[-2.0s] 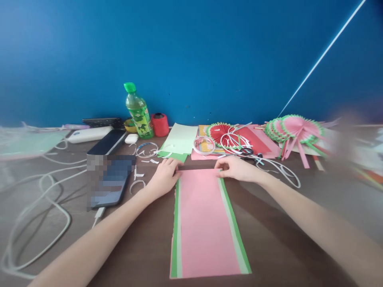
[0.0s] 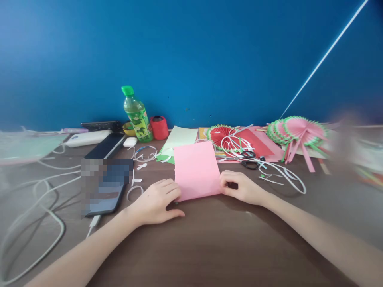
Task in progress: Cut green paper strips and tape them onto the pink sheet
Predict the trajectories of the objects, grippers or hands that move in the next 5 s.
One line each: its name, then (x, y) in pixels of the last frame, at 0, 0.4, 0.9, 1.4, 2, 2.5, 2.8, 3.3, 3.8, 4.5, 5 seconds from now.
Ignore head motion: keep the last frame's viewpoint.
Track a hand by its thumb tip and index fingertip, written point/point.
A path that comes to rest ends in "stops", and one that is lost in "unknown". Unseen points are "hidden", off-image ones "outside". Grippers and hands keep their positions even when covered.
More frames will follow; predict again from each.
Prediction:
left hand: (183, 208)/(175, 204) (182, 196)/(177, 203) (184, 197)/(177, 205) (185, 202)/(177, 208) stops
right hand: (220, 189)/(229, 193) (222, 190)/(229, 192) (220, 191)/(230, 192) (221, 196)/(230, 196) (221, 197)/(230, 197) stops

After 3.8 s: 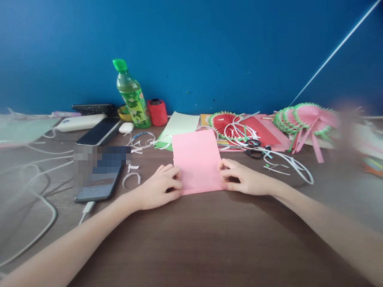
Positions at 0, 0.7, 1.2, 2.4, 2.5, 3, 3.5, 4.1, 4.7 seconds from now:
left hand: (181, 193)/(173, 199) (182, 192)/(177, 196) (182, 192)/(177, 196) (181, 192)/(176, 196) (181, 192)/(176, 196) (180, 192)/(175, 196) (182, 191)/(191, 188) (177, 192)/(201, 192) (177, 193)/(201, 194)
right hand: (223, 187)/(231, 188) (223, 187)/(231, 188) (223, 188)/(232, 187) (223, 187)/(232, 187) (223, 187)/(232, 186) (222, 188)/(231, 187) (222, 187)/(218, 182) (228, 186)/(215, 185) (228, 185)/(211, 193)

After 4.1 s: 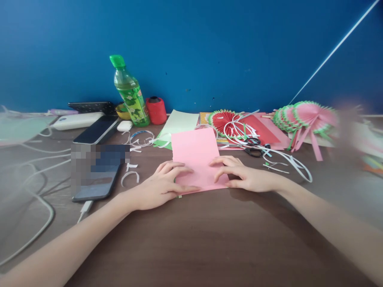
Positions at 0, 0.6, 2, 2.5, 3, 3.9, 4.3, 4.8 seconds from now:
pink sheet with green edge strips: (196, 160) (197, 159) (189, 147) (191, 144) stops
white tape roll: hidden hidden (211, 132) (226, 121) (207, 152) (189, 156) (189, 157) (191, 158)
left hand: (176, 191)/(200, 191) (176, 192)/(200, 193) (186, 184)/(192, 176) (190, 178)/(194, 166) (200, 162)/(199, 160) (197, 168)/(199, 161) (198, 169)/(198, 164) (199, 169)/(199, 167)
right hand: (228, 185)/(214, 184) (227, 183)/(210, 191) (216, 142)/(212, 142) (235, 132)/(234, 132) (223, 150)/(213, 143) (212, 165)/(203, 159) (210, 164)/(206, 162) (209, 165)/(209, 167)

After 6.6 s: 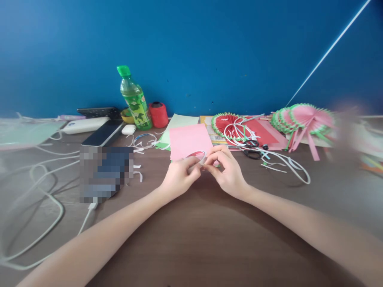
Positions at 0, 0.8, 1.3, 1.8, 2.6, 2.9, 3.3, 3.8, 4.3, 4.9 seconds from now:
white tape roll: (195, 159) (196, 159) (192, 157) (189, 158) (188, 154) (188, 154) (181, 150) (167, 150) (163, 153) (163, 153)
left hand: (196, 167)/(199, 170) (198, 166)/(200, 172) (196, 165)/(197, 168) (195, 168)/(194, 171) (195, 168)/(194, 170) (194, 167)/(193, 172) (187, 162)/(185, 165) (174, 156)/(171, 151) (181, 173)/(182, 176) (178, 174)/(181, 178)
right hand: (205, 165)/(207, 168) (206, 164)/(208, 168) (203, 163)/(207, 165) (203, 164)/(205, 169) (202, 167)/(205, 171) (202, 170)/(208, 173) (203, 166)/(208, 169) (201, 169)/(199, 171) (203, 166)/(203, 169) (185, 176)/(184, 179)

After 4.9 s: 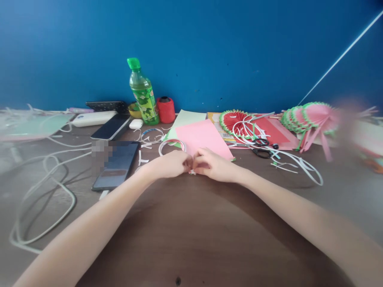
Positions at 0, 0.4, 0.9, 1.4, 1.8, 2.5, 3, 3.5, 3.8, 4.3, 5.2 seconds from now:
left hand: (188, 168)/(190, 172) (190, 167)/(188, 171) (192, 160)/(191, 164) (190, 160)/(191, 163) (191, 160)/(191, 163) (191, 162)/(192, 160) (191, 162)/(193, 159) (193, 163)/(194, 159) (193, 162)/(194, 157) stops
right hand: (194, 171)/(194, 173) (195, 168)/(196, 171) (198, 160)/(199, 158) (195, 163)/(199, 158) (195, 162)/(197, 161) (197, 163)/(198, 167) (197, 163)/(200, 167) (198, 163)/(201, 167) (200, 160)/(200, 157) (197, 160)/(200, 164) (198, 159)/(202, 163)

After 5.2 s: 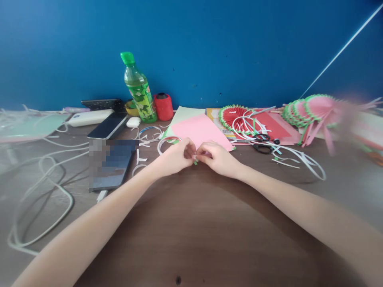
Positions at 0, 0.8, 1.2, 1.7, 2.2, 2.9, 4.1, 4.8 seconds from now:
right hand: (197, 157)/(201, 160) (200, 152)/(198, 156) (197, 153)/(199, 159) (198, 155)/(199, 159) (197, 155)/(199, 160) (215, 134)/(215, 137) (200, 153)/(202, 154) (199, 155)/(202, 153)

